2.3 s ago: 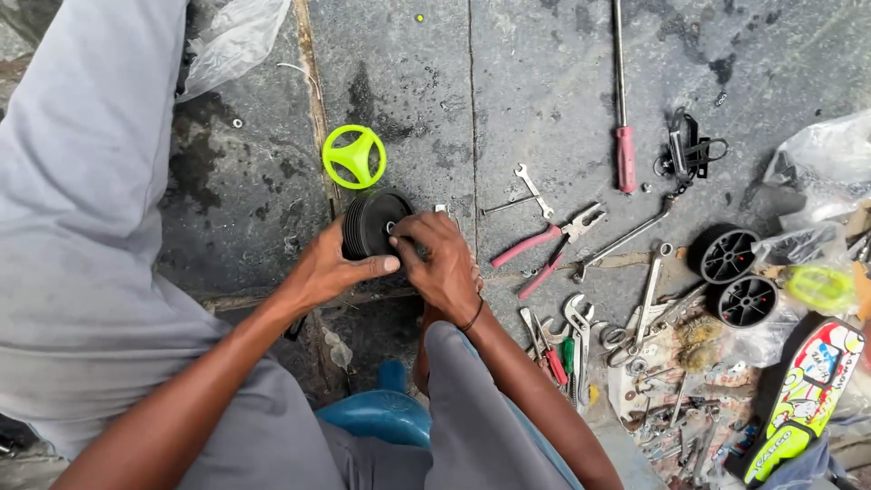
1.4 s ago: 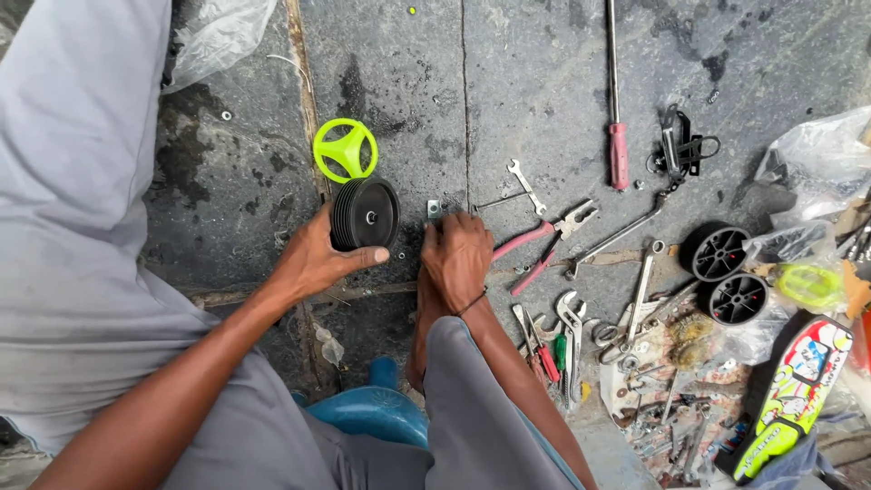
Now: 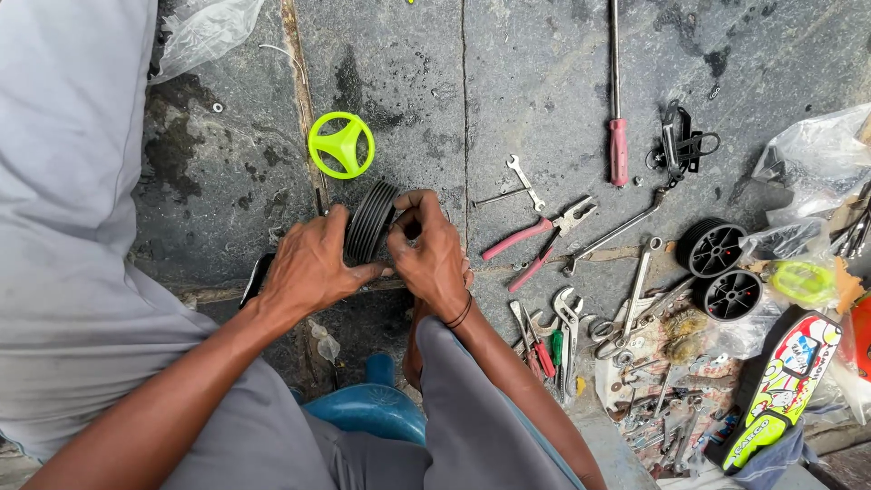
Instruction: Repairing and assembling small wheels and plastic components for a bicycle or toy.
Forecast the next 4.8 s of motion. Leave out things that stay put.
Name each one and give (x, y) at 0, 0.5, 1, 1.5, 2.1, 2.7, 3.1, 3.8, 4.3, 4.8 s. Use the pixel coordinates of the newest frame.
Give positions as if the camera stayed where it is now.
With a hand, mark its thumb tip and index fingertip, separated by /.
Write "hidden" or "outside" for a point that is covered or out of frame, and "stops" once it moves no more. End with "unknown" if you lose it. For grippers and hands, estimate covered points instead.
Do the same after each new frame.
black ribbed training wheel with bracket: (370, 223) (382, 226) (366, 206) (349, 195) (343, 184) (348, 196) (345, 199) (341, 195) (351, 202) (285, 147)
pink-handled pliers: (548, 234) (548, 234) (558, 230) (580, 259) (414, 267) (419, 266) (417, 268) (422, 270) (426, 236) (531, 216)
left hand: (378, 274)/(339, 219) (384, 278)/(344, 218) (341, 214)/(360, 209) (334, 197)/(347, 185) (340, 194)/(324, 181) (350, 210)/(325, 196) (347, 213)/(324, 198) (342, 204)/(320, 188) (354, 222)/(329, 197) (280, 157)/(274, 144)
right hand: (399, 232)/(405, 204) (446, 212)/(459, 206) (544, 257)/(568, 253) (567, 302)/(565, 250) (427, 320)/(409, 306) (442, 325)/(426, 313) (431, 329)/(421, 310) (428, 327)/(400, 310) (427, 285)/(436, 263) (456, 221)/(463, 185)

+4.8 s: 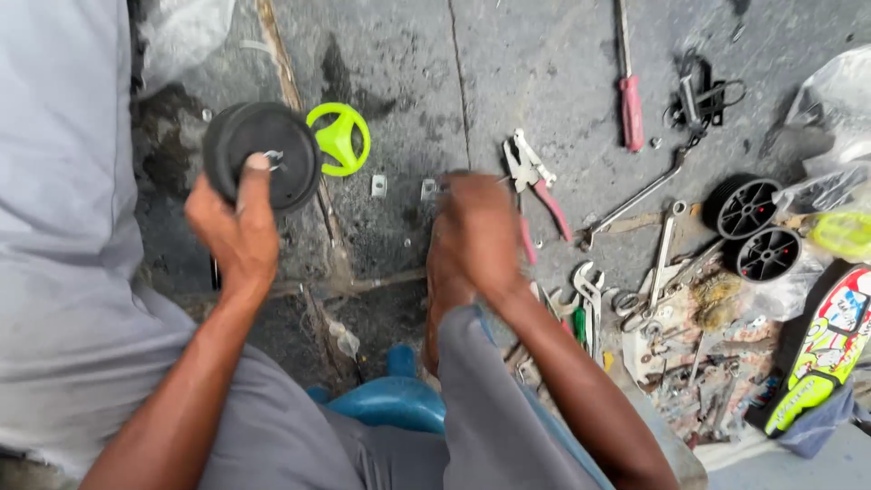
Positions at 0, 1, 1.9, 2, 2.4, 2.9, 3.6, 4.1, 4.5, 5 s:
black ribbed training wheel with bracket: (263, 157) (322, 198) (346, 231) (338, 220) (326, 229) hidden hidden hidden hidden hidden
neon green hubcap: (338, 139) (326, 210) (350, 248) (340, 230) (335, 238) hidden hidden hidden hidden hidden
black spoked wheel with red hub: (744, 207) (744, 207) (744, 207) (744, 207) (744, 207) (744, 207) (744, 207) (744, 207) (681, 241) (394, 137)
black spoked wheel with red hub: (766, 255) (766, 255) (766, 255) (766, 255) (766, 255) (766, 255) (766, 255) (773, 269) (732, 274) (477, 100)
square metal washer: (429, 189) (429, 189) (429, 189) (429, 189) (429, 189) (429, 189) (429, 189) (429, 189) (429, 189) (391, 241)
left hand: (257, 168)/(253, 155) (282, 224)/(305, 184) (327, 231)/(334, 221) (319, 220)/(327, 212) (310, 211)/(314, 212) (275, 204)/(278, 197) (389, 168)/(369, 156) (417, 225)/(366, 186) (441, 212)/(418, 166) (410, 244)/(411, 228)
right hand: (447, 215)/(449, 178) (329, 238)/(355, 196) (382, 228)/(385, 204) (357, 258)/(381, 187) (332, 280)/(373, 199) (461, 209)/(459, 204) (699, 251)/(726, 238) (739, 265)/(752, 248) (696, 280)/(700, 268) (458, 172)/(449, 142)

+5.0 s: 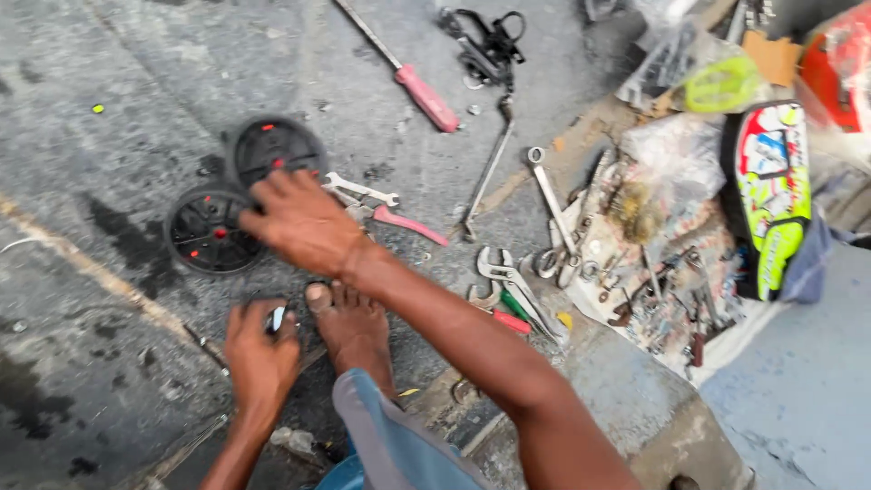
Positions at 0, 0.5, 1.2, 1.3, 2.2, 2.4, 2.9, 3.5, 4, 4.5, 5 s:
black spoked wheel with red hub: (216, 230) (259, 162) stops
black spoked wheel with red hub: (276, 155) (311, 83) stops
clear plastic parts bag: (660, 65) (660, 65) (660, 65) (660, 65) outside outside (268, 326) (293, 316) (286, 320) (287, 313) (273, 308)
square metal washer: (276, 320) (382, 313) hidden hidden hidden hidden hidden hidden hidden hidden hidden
left hand: (286, 318)/(279, 303) (380, 345)/(369, 307) (210, 338)/(201, 333) (209, 347)/(198, 341) (186, 233)/(144, 210) (207, 231)/(169, 211) (180, 370)/(188, 321) (184, 328)/(201, 298) (263, 337)/(266, 322) (226, 382)/(226, 318) (261, 323)/(270, 311)
right hand: (279, 236)/(251, 217) (381, 265)/(371, 285) (697, 486)/outside outside outside (571, 53)/(576, 44) (446, 354)/(432, 276) (296, 366)/(303, 323) (298, 351)/(264, 323) (320, 317)/(319, 320) (267, 369)/(263, 345)

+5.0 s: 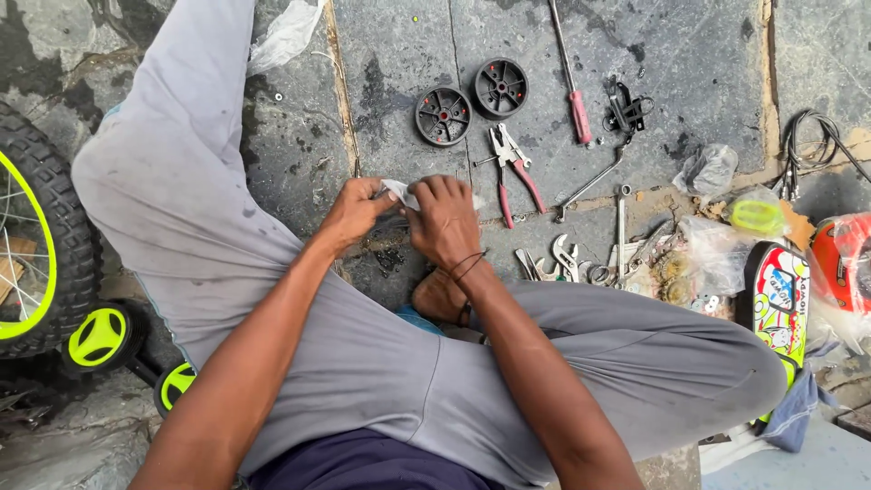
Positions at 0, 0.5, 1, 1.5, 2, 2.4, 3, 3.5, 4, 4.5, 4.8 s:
clear plastic parts bag: (399, 201) (408, 210) (398, 179) (406, 166) (412, 160) (371, 174) (364, 199) (347, 187) (386, 180) (375, 178) (351, 173)
left hand: (400, 195)/(406, 194) (395, 209)/(392, 207) (387, 187)/(373, 144) (400, 174)/(402, 156) (406, 174)/(404, 170) (346, 145)/(333, 138) (339, 158)/(343, 162) (324, 156)/(326, 148) (349, 161)/(338, 145) (380, 182)/(362, 181) (360, 170)/(337, 174)
right hand: (405, 210)/(415, 191) (457, 167)/(458, 172) (403, 189)/(413, 197) (404, 183)/(412, 183) (394, 198)/(400, 169) (391, 198)/(403, 180) (394, 214)/(399, 206) (370, 208)/(392, 220) (410, 172)/(403, 200) (399, 171)/(399, 178) (448, 176)/(447, 179)

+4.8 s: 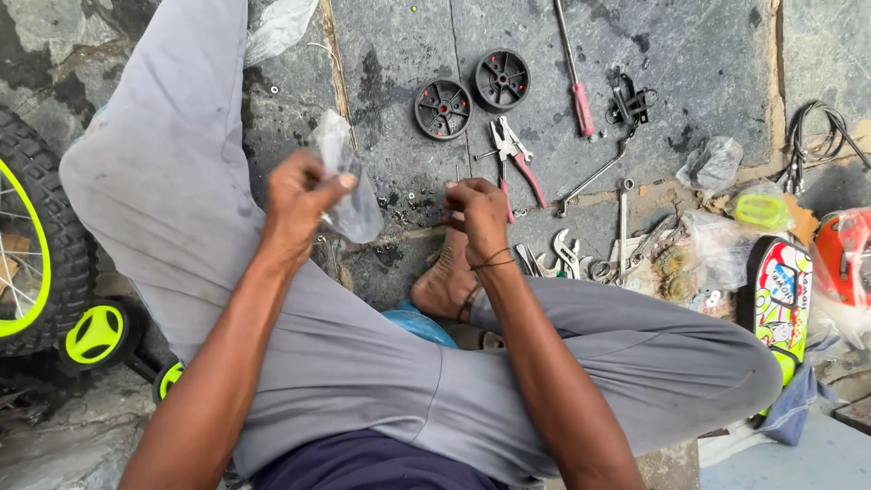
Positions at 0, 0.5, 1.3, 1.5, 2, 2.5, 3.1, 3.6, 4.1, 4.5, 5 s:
black spoked wheel with red hub: (442, 109) (442, 109) (442, 109) (442, 109) (442, 109) (442, 109) (442, 109) (442, 109) (442, 109) (442, 109) (442, 130)
clear plastic parts bag: (346, 180) (389, 187) (395, 185) (437, 213) (398, 197) (454, 140) (415, 105) (323, 259) (213, 444) (213, 444) hidden
black bent metal bracket: hidden hidden hidden hidden (476, 230) (649, 195) (628, 186) (607, 181) (570, 123) (686, 121) (517, 151)
black bent metal bracket: hidden hidden hidden hidden hidden (642, 174) (616, 161) (587, 163) (560, 137) (548, 163) (548, 163)
left hand: (354, 177)/(330, 182) (347, 179)/(325, 182) (315, 138)/(317, 145) (350, 134)/(388, 148) (332, 155)/(336, 161) (433, 111)/(421, 109) (350, 71)/(333, 56) unknown
right hand: (442, 183)/(441, 185) (440, 193)/(448, 194) (400, 202)/(417, 206) (454, 217)/(439, 236) (472, 199)/(457, 214) (661, 196)/(632, 209) (643, 182)/(614, 198) (626, 176)/(597, 196) (553, 156)/(564, 162) (626, 164)/(636, 149) (520, 178)/(523, 180)

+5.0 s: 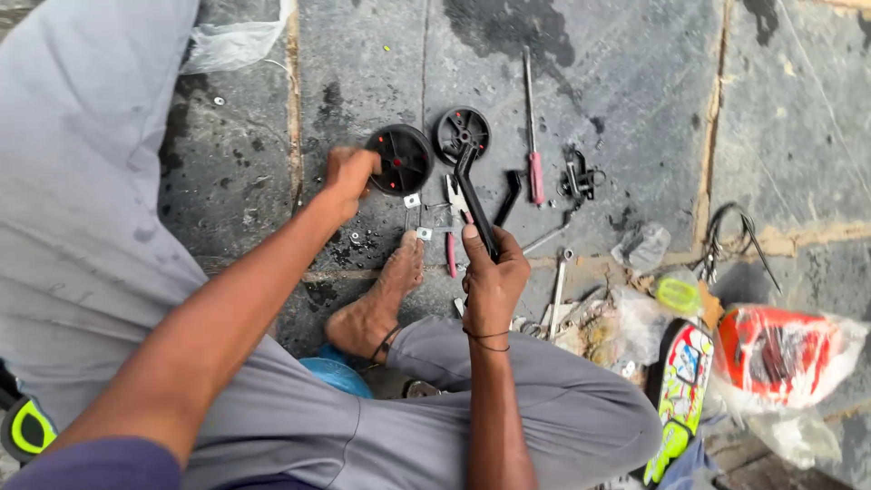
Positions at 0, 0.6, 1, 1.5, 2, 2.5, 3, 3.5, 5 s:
black spoked wheel with red hub: (399, 159) (332, 191) (341, 224) (331, 245) (334, 245) (323, 227) (336, 227) (323, 230) (313, 220)
black bent metal bracket: (474, 201) (465, 243) (432, 300) (401, 299) (400, 292) (391, 283) (393, 278) (377, 324) (412, 293)
left hand: (380, 166)/(376, 158) (389, 194)/(358, 144) (299, 165)/(370, 169) (293, 181)/(361, 194) (307, 185)/(362, 189) (302, 199)/(335, 161) (308, 193)/(330, 151) (278, 184)/(322, 150) (269, 179)/(334, 166)
right hand: (474, 229)/(475, 229) (459, 280)/(476, 260) (441, 346)/(460, 315) (390, 339)/(403, 307) (396, 331)/(406, 302) (406, 329)/(414, 301) (401, 324)/(414, 294) (385, 375)/(397, 341) (407, 336)/(420, 305)

